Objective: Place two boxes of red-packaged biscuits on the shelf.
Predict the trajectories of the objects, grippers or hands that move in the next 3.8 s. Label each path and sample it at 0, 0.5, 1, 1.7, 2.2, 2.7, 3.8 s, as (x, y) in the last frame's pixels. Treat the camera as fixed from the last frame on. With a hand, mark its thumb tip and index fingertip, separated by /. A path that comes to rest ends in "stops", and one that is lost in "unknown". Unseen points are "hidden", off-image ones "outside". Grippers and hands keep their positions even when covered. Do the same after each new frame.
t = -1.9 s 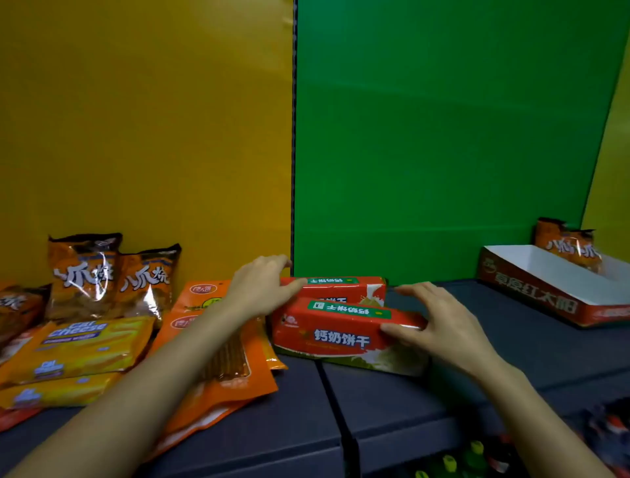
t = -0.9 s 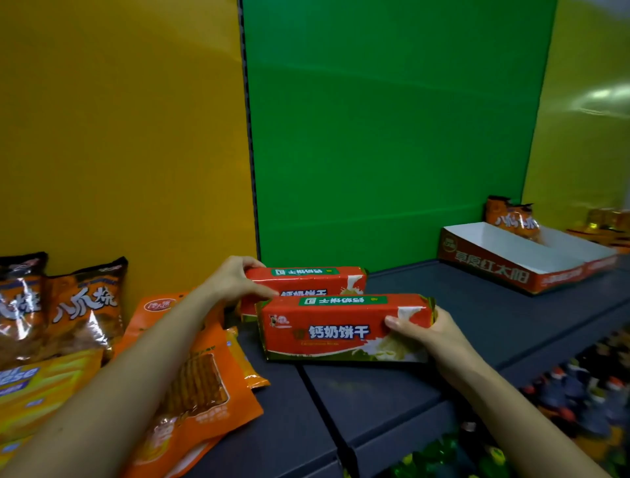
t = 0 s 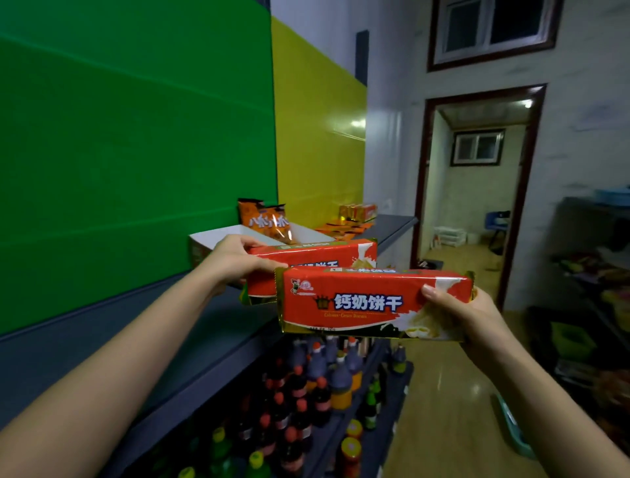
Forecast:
red biscuit box: (374, 305) (453, 262) (450, 228) (456, 212) (433, 206) (406, 207) (388, 213)
red biscuit box: (311, 262) (395, 240) (416, 213) (419, 204) (397, 204) (381, 207) (383, 204)
left hand: (286, 264)/(273, 250) (383, 237)/(366, 227) (409, 209)/(396, 204) (415, 202)/(403, 199) (396, 203)/(384, 201) (378, 211)/(371, 206) (377, 201)/(372, 204)
right hand: (431, 311)/(416, 285) (494, 260)/(478, 253) (476, 224)/(470, 223) (472, 207)/(466, 208) (448, 201)/(438, 203) (420, 202)/(406, 204) (391, 198)/(387, 202)

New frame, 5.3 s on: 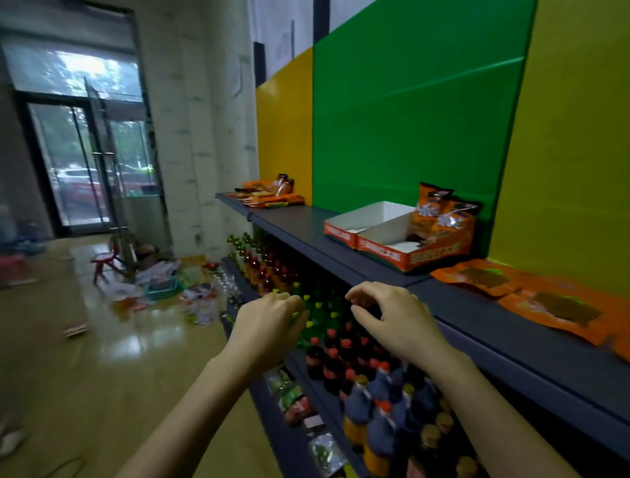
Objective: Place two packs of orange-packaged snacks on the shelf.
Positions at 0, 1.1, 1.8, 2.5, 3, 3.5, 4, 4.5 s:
left hand: (308, 311)/(300, 316) (215, 215)/(214, 217) (219, 201)/(221, 202) (248, 188)/(251, 189) (269, 190)/(272, 191) (277, 195)/(282, 192) (277, 199)/(278, 196) (274, 188)/(270, 187)
right hand: (349, 301)/(343, 292) (234, 211)/(236, 211) (242, 202)/(245, 202) (262, 194)/(267, 200) (274, 194)/(274, 196) (279, 192)/(278, 193) (276, 192)/(274, 194) (271, 197)/(268, 198)

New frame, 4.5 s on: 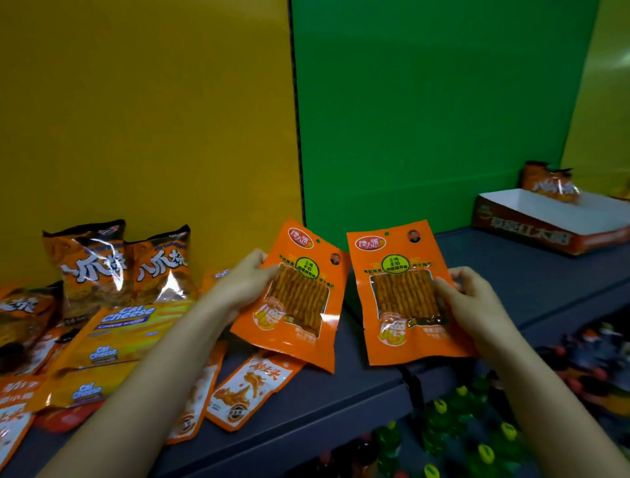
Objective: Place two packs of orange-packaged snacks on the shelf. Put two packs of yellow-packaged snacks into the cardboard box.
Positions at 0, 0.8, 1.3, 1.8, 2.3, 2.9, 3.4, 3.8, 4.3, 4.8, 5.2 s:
orange spicy strip packet: (406, 294) outside outside outside outside outside outside outside outside hidden hidden
orange spicy strip packet: (297, 296) (622, 287) outside outside outside outside outside outside outside hidden hidden
left hand: (281, 263)/(278, 267) outside outside outside outside outside outside outside outside outside outside
right hand: (432, 272)/(433, 279) outside outside outside outside outside outside outside outside outside outside

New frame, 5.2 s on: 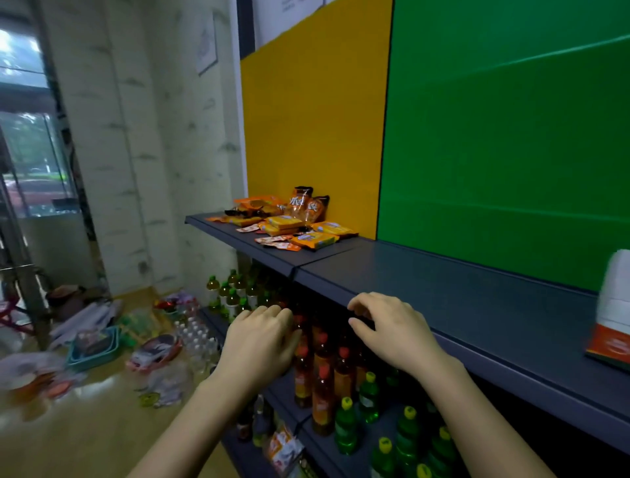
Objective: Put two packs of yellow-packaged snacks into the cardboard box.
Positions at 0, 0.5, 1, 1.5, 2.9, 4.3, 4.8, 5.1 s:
yellow Cal Cheese wafer pack: (315, 239) (315, 239) (315, 239) (318, 245) (375, 257) outside outside outside
yellow Cal Cheese wafer pack: (283, 222) (283, 222) (283, 222) (284, 221) (303, 217) outside outside outside
left hand: (300, 331)/(284, 337) (277, 261)/(268, 266) (277, 235)/(276, 238) (273, 217)/(269, 213) (291, 209)/(298, 209) (600, 244)/(602, 238) outside outside
right hand: (347, 309)/(343, 295) (316, 246)/(320, 243) (304, 237)/(326, 228) (300, 242)/(331, 233) (347, 235)/(344, 240) outside outside outside

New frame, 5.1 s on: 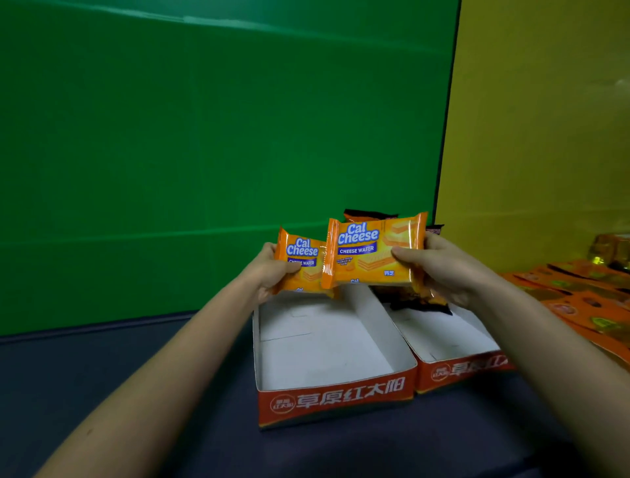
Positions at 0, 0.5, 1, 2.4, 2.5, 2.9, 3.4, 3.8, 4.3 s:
yellow Cal Cheese wafer pack: (375, 252) (349, 262) (308, 276) (301, 276) stops
yellow Cal Cheese wafer pack: (310, 264) (296, 280) (267, 284) hidden hidden hidden hidden hidden hidden
left hand: (301, 267)/(292, 252) (291, 273)/(275, 255) (258, 259)/(262, 253) (150, 316)/(144, 308) (97, 343)/(89, 336) outside unknown
right hand: (389, 250)/(387, 242) (367, 258)/(367, 244) (323, 273)/(329, 256) (236, 297)/(225, 279) (195, 317)/(187, 296) outside unknown

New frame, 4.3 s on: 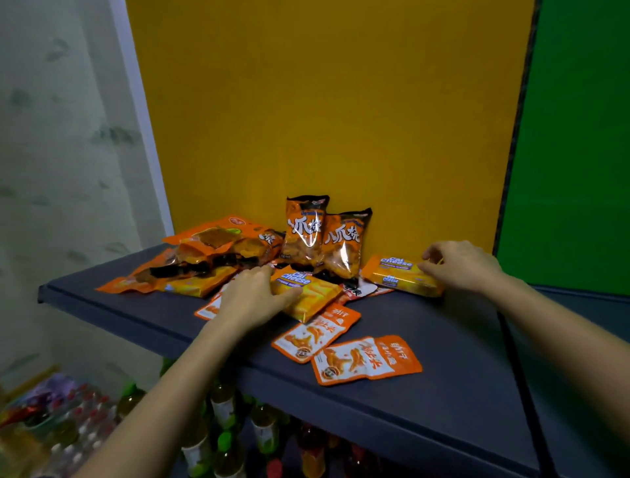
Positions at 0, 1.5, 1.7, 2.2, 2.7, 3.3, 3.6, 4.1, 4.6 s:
yellow Cal Cheese wafer pack: (303, 293) (302, 287) (301, 269) (482, 276) outside hidden outside outside outside
yellow Cal Cheese wafer pack: (403, 276) (429, 273) (442, 265) outside hidden hidden hidden hidden outside
left hand: (303, 286)/(272, 264) (294, 276)/(289, 268) (292, 257)/(290, 252) (471, 251)/(464, 246) outside unknown
right hand: (414, 260)/(422, 254) (420, 270)/(433, 271) (441, 268)/(441, 270) outside unknown

